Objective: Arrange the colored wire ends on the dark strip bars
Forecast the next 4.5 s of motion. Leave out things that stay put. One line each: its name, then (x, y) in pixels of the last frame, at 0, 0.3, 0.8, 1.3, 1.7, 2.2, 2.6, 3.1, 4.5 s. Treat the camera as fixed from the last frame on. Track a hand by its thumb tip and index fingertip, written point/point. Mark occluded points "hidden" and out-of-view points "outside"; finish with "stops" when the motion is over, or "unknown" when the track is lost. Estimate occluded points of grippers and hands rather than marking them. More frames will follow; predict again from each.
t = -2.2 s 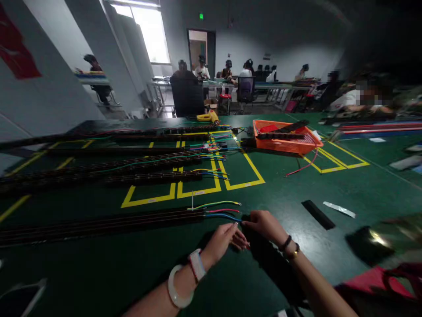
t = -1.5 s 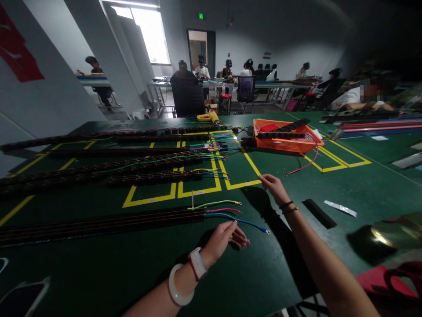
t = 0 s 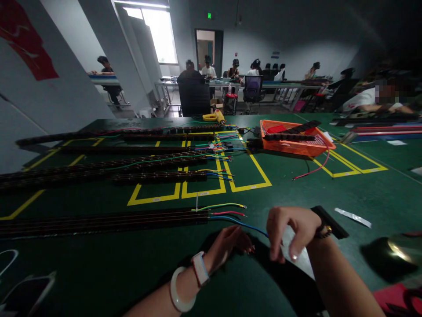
dark strip bar with white zip tie and yellow-green, red and long blue wires: (112, 223) (112, 223) (112, 223) (112, 223) (112, 223) (99, 225) (100, 227) (106, 230) (105, 231)
left hand: (242, 225)/(251, 241) (243, 226)/(251, 240) (242, 224)/(250, 241) (243, 226)/(249, 239) (242, 224)/(251, 240) (235, 221)/(243, 223) (220, 213)/(226, 214) (222, 212)/(228, 214) (227, 216)/(231, 215)
right hand: (292, 264)/(276, 263) (253, 224)/(263, 224) outside (285, 172)/(290, 195) (221, 214)/(221, 204) (223, 217)/(224, 218) (223, 217)/(225, 219) (236, 221)/(234, 216) (230, 194)/(233, 193)

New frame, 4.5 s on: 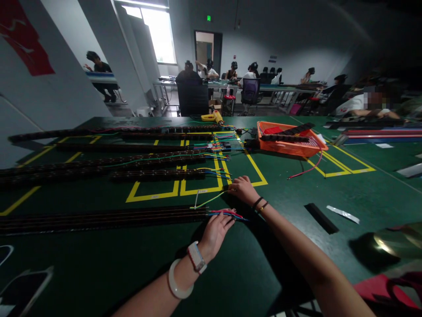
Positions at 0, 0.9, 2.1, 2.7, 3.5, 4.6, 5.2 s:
dark strip bar with white zip tie and yellow-green, red and long blue wires: (111, 220) (115, 218) (116, 218) (121, 218) (124, 219) (121, 222) (121, 222)
left hand: (225, 212)/(228, 211) (225, 213)/(226, 212) (223, 210)/(230, 213) (234, 214)/(242, 232) (228, 212)/(235, 232) (230, 213)/(237, 232) (178, 222)/(175, 199)
right hand: (228, 191)/(230, 191) (236, 215)/(244, 216) (241, 210)/(250, 217) (247, 227)/(256, 236) (241, 231)/(244, 241) (256, 180)/(256, 191) (244, 191)/(244, 196)

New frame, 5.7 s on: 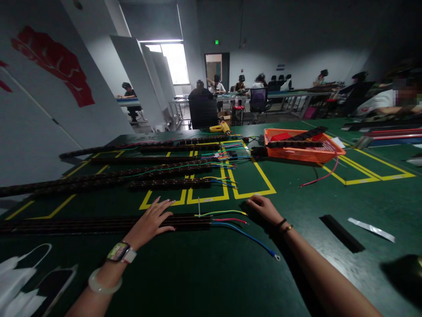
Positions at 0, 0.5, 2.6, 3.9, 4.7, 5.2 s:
dark strip bar with white zip tie and yellow-green, red and long blue wires: (115, 225) (112, 225) (129, 199) stops
dark strip bar with short red, yellow and blue wires: (127, 170) (127, 170) (127, 170) (127, 170) (164, 156) (131, 150)

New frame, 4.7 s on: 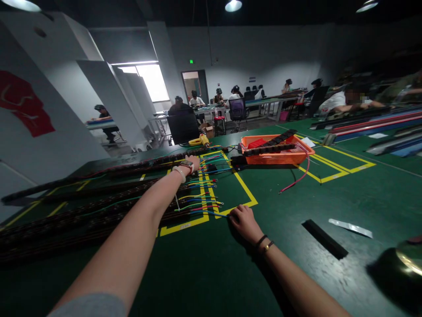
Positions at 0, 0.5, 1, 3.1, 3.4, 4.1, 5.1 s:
dark strip bar with short red, yellow and blue wires: (107, 194) (60, 193) (58, 249) (69, 257) (63, 266) (47, 291) (48, 301)
left hand: (202, 166)/(200, 162) (183, 132)/(177, 134) (184, 244)/(180, 236) (28, 266)/(30, 268) unknown
right hand: (231, 216)/(231, 217) (232, 217)/(232, 218) (232, 219)/(231, 217) (231, 221)/(232, 218) (232, 221)/(232, 217) (231, 220)/(232, 218) (236, 276)/(239, 268)

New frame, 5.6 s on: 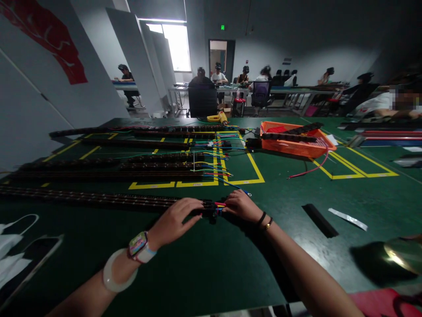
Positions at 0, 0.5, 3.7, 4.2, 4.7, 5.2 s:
dark strip bar with short red, yellow and blue wires: (102, 202) (111, 200) (117, 200) (123, 201) stops
left hand: (199, 220)/(202, 207) (231, 205)/(245, 214) (224, 205)/(230, 207) (225, 204)/(231, 206) stops
right hand: (222, 211)/(225, 209) (225, 208)/(227, 207) (239, 192)/(239, 191) (235, 211)/(230, 207) (231, 203)/(234, 205) (228, 200)/(231, 200)

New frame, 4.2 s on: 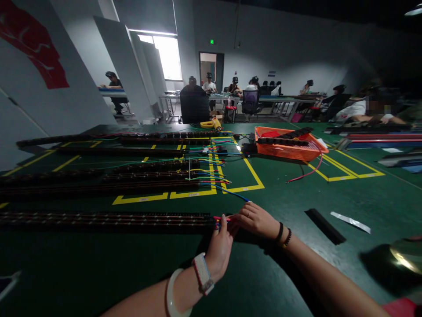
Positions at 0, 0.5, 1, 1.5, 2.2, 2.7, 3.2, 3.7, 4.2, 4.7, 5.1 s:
left hand: (227, 215)/(234, 217) (226, 217)/(233, 217) (226, 217)/(236, 219) (225, 216)/(236, 217) (226, 216)/(238, 222) (226, 215)/(238, 220) (228, 216)/(239, 220) (247, 228)/(253, 242) (249, 230)/(253, 242) (232, 214)/(247, 225) (229, 216)/(236, 219)
right hand: (239, 223)/(233, 219) (234, 214)/(237, 216) (230, 211)/(232, 210) (241, 224)/(250, 223) (233, 207)/(238, 210) (238, 210)/(244, 214) (238, 220)/(246, 224) (236, 217)/(245, 214) (228, 223)/(227, 212) (230, 218)/(231, 218) (232, 224)/(229, 222)

